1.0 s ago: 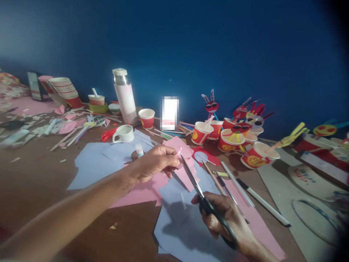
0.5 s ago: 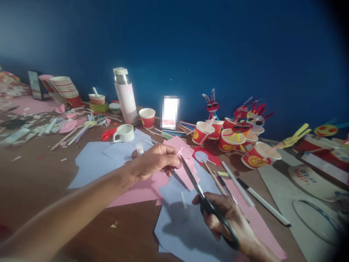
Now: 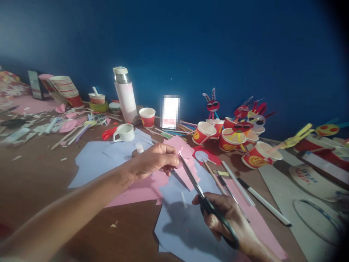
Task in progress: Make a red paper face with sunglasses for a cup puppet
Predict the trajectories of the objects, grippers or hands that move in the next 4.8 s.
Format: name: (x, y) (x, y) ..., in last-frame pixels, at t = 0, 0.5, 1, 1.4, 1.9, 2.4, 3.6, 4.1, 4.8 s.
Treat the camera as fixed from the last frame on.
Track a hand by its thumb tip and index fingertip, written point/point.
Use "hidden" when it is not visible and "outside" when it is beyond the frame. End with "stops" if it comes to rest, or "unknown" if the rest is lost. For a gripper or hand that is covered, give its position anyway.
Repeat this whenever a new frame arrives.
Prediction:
left hand: (182, 164)/(174, 165) (183, 164)/(175, 166) (187, 157)/(185, 164) (183, 159)/(182, 165) (185, 163)/(181, 169) (183, 164)/(179, 169) (183, 160)/(183, 165) (183, 161)/(182, 167) (185, 161)/(185, 166)

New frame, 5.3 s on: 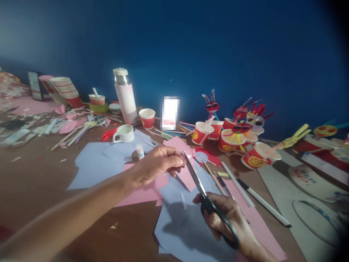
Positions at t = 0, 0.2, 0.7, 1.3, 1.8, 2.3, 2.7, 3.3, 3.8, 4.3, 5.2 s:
black-handled scissors: (205, 198) (205, 199) (204, 199) (203, 199) (203, 199) (206, 195) (205, 196) (204, 197) (204, 198) (210, 187) (207, 187)
small curled paper cutout: (183, 156) (182, 156) (180, 157) (181, 160) (180, 160) (186, 158) (184, 159) (181, 157) (180, 158) (182, 161) (144, 158)
left hand: (185, 162)/(185, 166) (184, 162)/(183, 167) (182, 164)/(178, 169) (182, 165)/(182, 172) (183, 167)/(182, 172) (189, 161)/(188, 167) (185, 161)/(186, 168) (183, 162)/(183, 170) (183, 163)/(184, 171) (184, 160)/(182, 167) (141, 160)/(147, 161)
right hand: (204, 215)/(193, 207) (204, 216)/(194, 208) (201, 219)/(193, 208) (202, 221)/(193, 209) (202, 219)/(193, 209) (203, 210)/(194, 203) (204, 215)/(193, 205) (199, 215)/(193, 206) (200, 214)/(194, 208) (207, 197)/(197, 194) (205, 193)/(197, 189)

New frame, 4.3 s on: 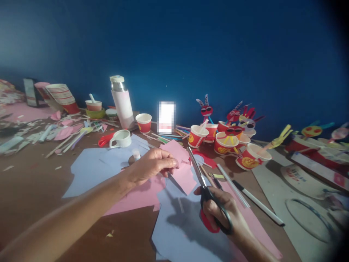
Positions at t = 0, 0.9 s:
small curled paper cutout: (178, 164) (141, 163)
left hand: (179, 163)/(178, 171) (137, 165)/(143, 166)

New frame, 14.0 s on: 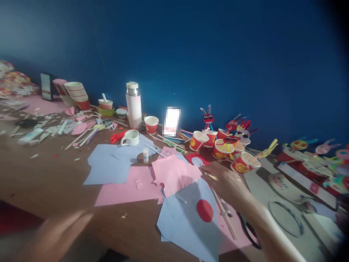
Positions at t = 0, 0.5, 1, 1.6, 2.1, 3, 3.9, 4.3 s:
pink paper sheet with cut edge: (174, 174) (173, 172) (176, 166) (185, 159) (182, 168) (188, 166) (191, 163) (185, 167)
right hand: (206, 174)/(201, 168) (180, 163)/(180, 159) (197, 157)/(200, 157) (203, 158)/(205, 164) (187, 171)/(189, 181) (189, 171)/(190, 180) (192, 168)/(191, 176) (185, 175)/(189, 186)

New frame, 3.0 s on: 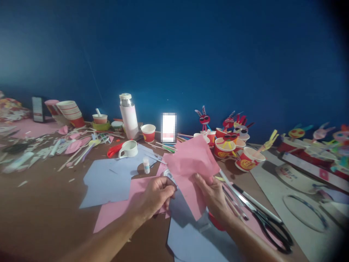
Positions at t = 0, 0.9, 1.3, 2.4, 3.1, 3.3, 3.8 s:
left hand: (173, 188)/(173, 193) (179, 187)/(179, 196) (178, 197)/(176, 202) (177, 186)/(175, 193) (176, 184)/(174, 191) (177, 183)/(174, 190) (171, 172)/(171, 185)

